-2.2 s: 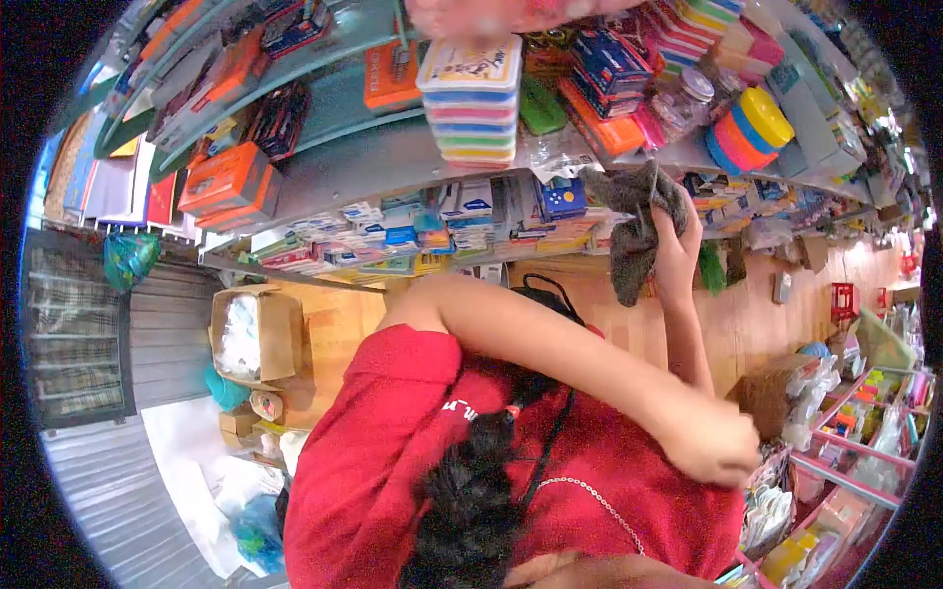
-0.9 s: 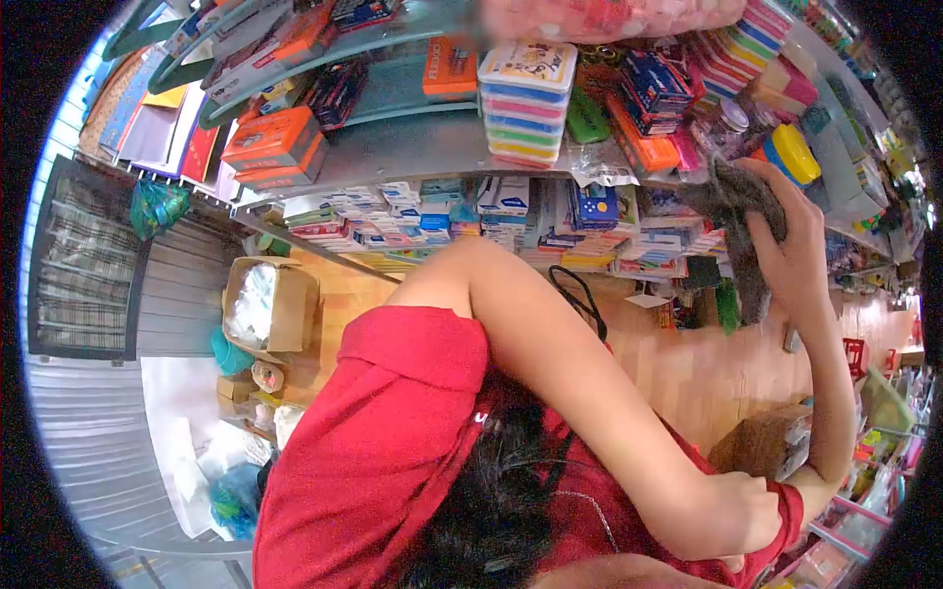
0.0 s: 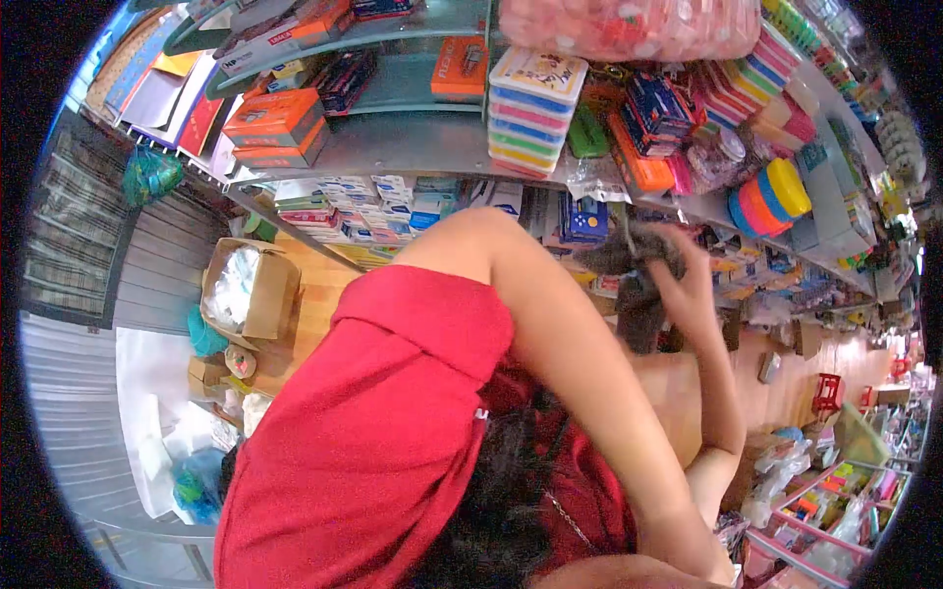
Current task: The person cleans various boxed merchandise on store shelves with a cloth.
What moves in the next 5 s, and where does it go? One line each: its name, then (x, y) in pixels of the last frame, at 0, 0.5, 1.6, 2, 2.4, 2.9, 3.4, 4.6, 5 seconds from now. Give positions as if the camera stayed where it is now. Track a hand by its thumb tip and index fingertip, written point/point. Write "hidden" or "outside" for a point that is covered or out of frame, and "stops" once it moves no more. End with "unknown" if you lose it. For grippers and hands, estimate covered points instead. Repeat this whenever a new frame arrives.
gray cleaning cloth: (637, 272) (617, 280) (346, 159) (227, 154) (226, 160) (217, 163) (227, 153) (458, 133) (460, 120)
blue and red battery boxes: (346, 81) (346, 81) (346, 81) (346, 81) (342, 80) (358, 87) (408, 144) (541, 175) (509, 196)
left hand: outside (743, 511)/(736, 503) (353, 165)/(347, 129) (213, 166)/(215, 149) (210, 167)/(217, 153) (200, 171)/(205, 155) (211, 169)/(217, 142) (446, 176)/(454, 112) (445, 122)/(467, 74)
right hand: (657, 259)/(650, 225) (630, 272)/(626, 247) (392, 109)/(363, 117) (337, 64)/(369, 62) (307, 75)/(336, 82) (334, 70)/(350, 82) (395, 128)/(388, 141) (515, 160)/(510, 145) (488, 186)/(500, 157)

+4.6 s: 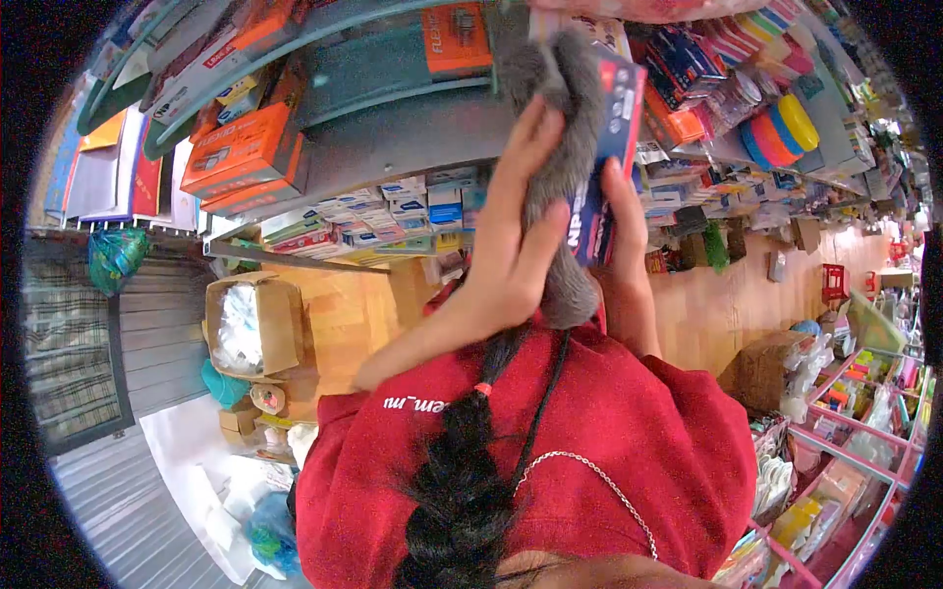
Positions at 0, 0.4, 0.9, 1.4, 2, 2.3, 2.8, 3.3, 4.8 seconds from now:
gray cleaning cloth: (567, 147) (565, 129) (510, 155) (533, 135) (543, 158) (519, 165) (516, 139) (607, 180) (607, 141)
blue and red battery boxes: (607, 159) (577, 187) (553, 235) (576, 228) (578, 244) (576, 237) (564, 221) (594, 238) (599, 241)
left hand: (564, 204)/(555, 117) (550, 134)/(554, 63) (573, 142)/(598, 102) (530, 126)/(559, 105) (559, 174)/(559, 119) (515, 159)/(517, 148) (508, 110)/(507, 99) (608, 197)/(618, 144) (603, 168)/(597, 82)
right hand: (607, 160)/(577, 133) (584, 195)/(568, 149) (577, 210)/(536, 189) (605, 199)/(549, 191) (600, 216)/(545, 199) (586, 222)/(543, 214) (571, 215)/(530, 206) (638, 198)/(595, 171) (642, 224)/(591, 199)

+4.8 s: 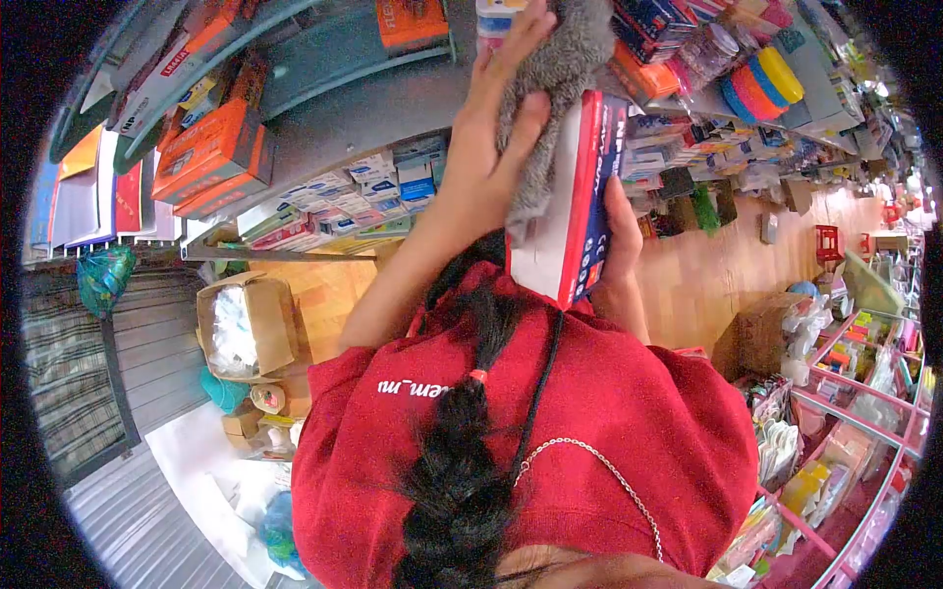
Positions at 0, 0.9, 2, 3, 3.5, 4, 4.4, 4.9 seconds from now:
gray cleaning cloth: (557, 81) (545, 189) (490, 186) (547, 222) (572, 205) (605, 163) (625, 180) (660, 111)
blue and red battery boxes: (572, 199) (612, 160) (567, 185) (618, 130) (629, 146) (638, 161) (662, 138) (672, 157)
left hand: (555, 109)/(541, 22) (540, 258)/(538, 217) (462, 135)/(489, 111) (557, 247)/(581, 178) (584, 237)/(618, 183) (609, 204)/(651, 154) (632, 222)/(658, 163) (661, 157)/(694, 118)
right hand: (613, 174)/(557, 154) (664, 157)/(610, 119) (630, 168)/(562, 146) (668, 150)/(608, 103) (659, 156)/(604, 119) (675, 152)/(618, 110) (691, 150)/(647, 116) (710, 140)/(672, 96)

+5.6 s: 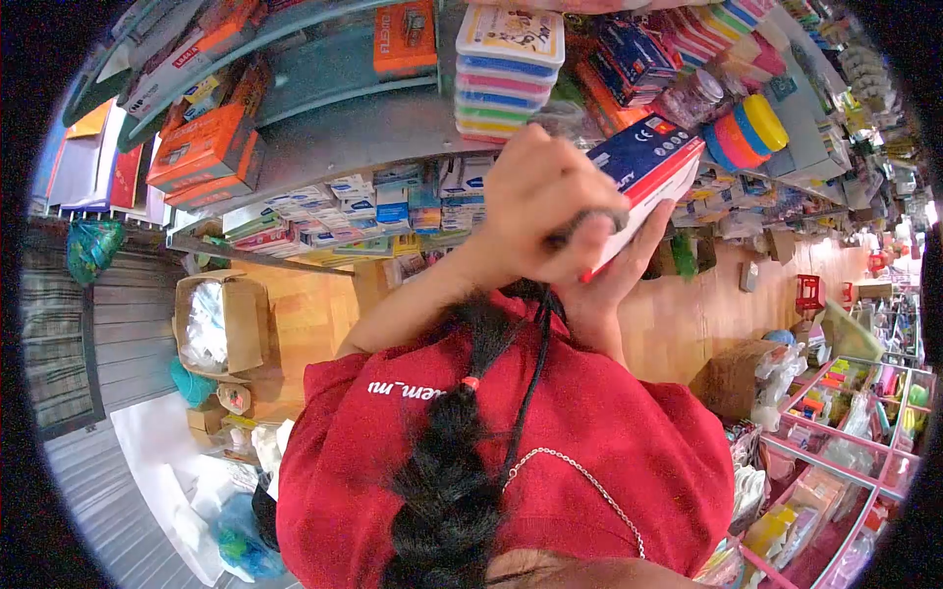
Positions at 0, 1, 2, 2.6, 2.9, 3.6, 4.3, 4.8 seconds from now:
gray cleaning cloth: (572, 224) (561, 91) (595, 173) (653, 186) (632, 198) (547, 129) (549, 196) (563, 197)
blue and red battery boxes: (641, 177) (540, 224) (619, 200) (654, 235) (652, 239) (583, 257) (597, 242) (626, 173)
left hand: (611, 224)/(612, 198) (565, 92)/(576, 32) (596, 222)/(592, 183) (645, 225)/(642, 189) (620, 252)/(616, 218) (539, 124)/(531, 103) (591, 198)/(572, 192) (587, 139)/(577, 140)
right hand: (669, 213)/(624, 164) (586, 187)/(552, 164) (643, 198)/(608, 164) (679, 227)/(642, 186) (681, 230)/(646, 187) (621, 234)/(574, 223) (617, 227)/(569, 238) (642, 226)/(647, 188)

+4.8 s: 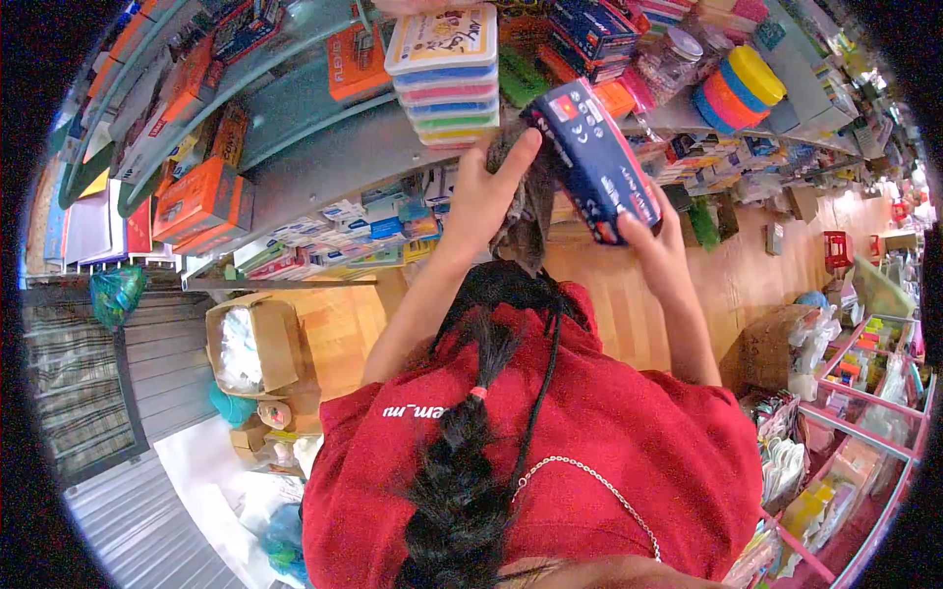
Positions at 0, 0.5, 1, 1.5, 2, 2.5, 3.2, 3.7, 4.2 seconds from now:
gray cleaning cloth: (523, 199) (505, 226) (491, 231) (487, 251) (491, 256) (499, 209) (587, 319) (584, 332) hidden
blue and red battery boxes: (592, 159) (557, 92) (538, 78) (524, 70) (521, 67) (516, 56) stops
left hand: (534, 134)/(532, 135) (505, 170)/(510, 171) (491, 178)/(499, 176) (487, 210)/(495, 200) (500, 228)/(503, 212) (523, 208)/(527, 181) (668, 493)/(672, 447) (656, 461)/(649, 439) outside/(734, 567)
right hand: (617, 216)/(624, 171) (587, 119)/(585, 105) (545, 111)/(577, 91) (518, 114)/(572, 76) (526, 108)/(567, 66) (539, 124)/(576, 77) (599, 135)/(615, 86) (630, 121)/(624, 87) (637, 94)/(633, 79)

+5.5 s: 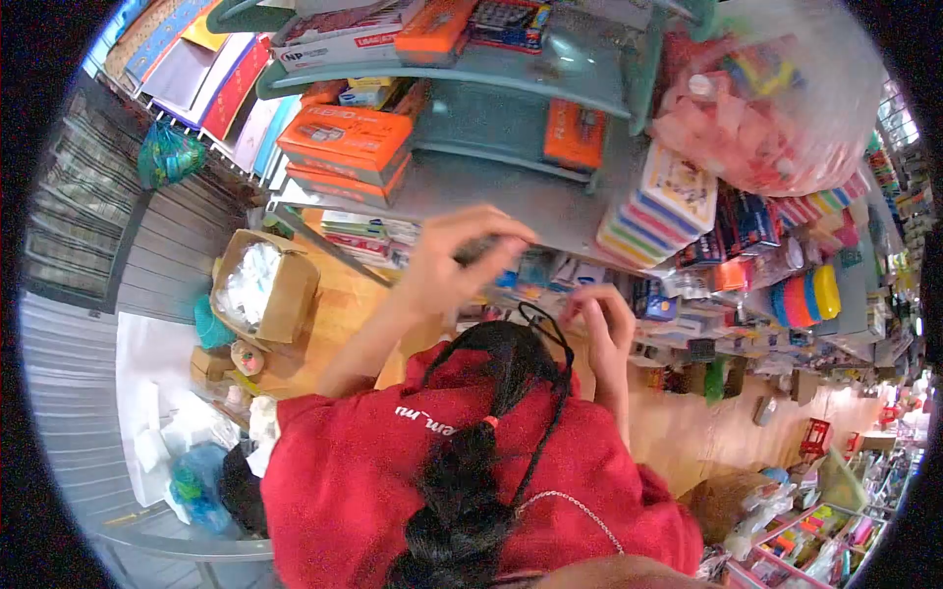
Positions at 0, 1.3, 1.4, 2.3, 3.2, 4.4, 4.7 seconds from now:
gray cleaning cloth: (474, 250) (289, 180) (284, 171) (616, 305) (701, 306) (634, 281) (663, 285)
orange and white battery box: (438, 28) (483, 23) (489, 57) (631, 300) (671, 356) (642, 324) (643, 334)
left hand: (516, 244)/(524, 238) (255, 156)/(274, 137) (242, 174)/(262, 137) (626, 353)/(640, 286) (711, 325)/(710, 281) (652, 274)/(645, 262) (688, 289)/(675, 266)
right hand: (585, 302)/(573, 299) (492, 31)/(494, 39) (515, 81)/(498, 71) (622, 350)/(620, 290) (701, 396)/(682, 333) (684, 340)/(637, 322) (691, 343)/(647, 320)

